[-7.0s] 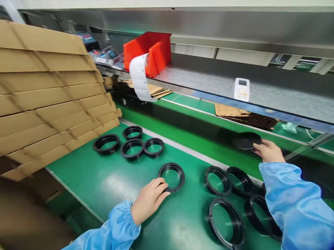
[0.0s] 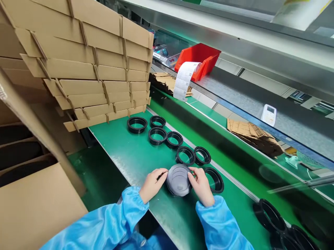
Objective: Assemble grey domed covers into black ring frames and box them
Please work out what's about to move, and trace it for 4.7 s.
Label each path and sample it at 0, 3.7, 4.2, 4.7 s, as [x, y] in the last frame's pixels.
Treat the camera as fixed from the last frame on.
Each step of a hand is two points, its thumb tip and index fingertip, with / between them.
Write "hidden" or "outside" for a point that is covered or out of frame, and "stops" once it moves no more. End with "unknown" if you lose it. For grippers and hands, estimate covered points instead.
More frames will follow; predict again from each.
right hand: [188, 172]/[187, 170] [263, 163]/[261, 165] unknown

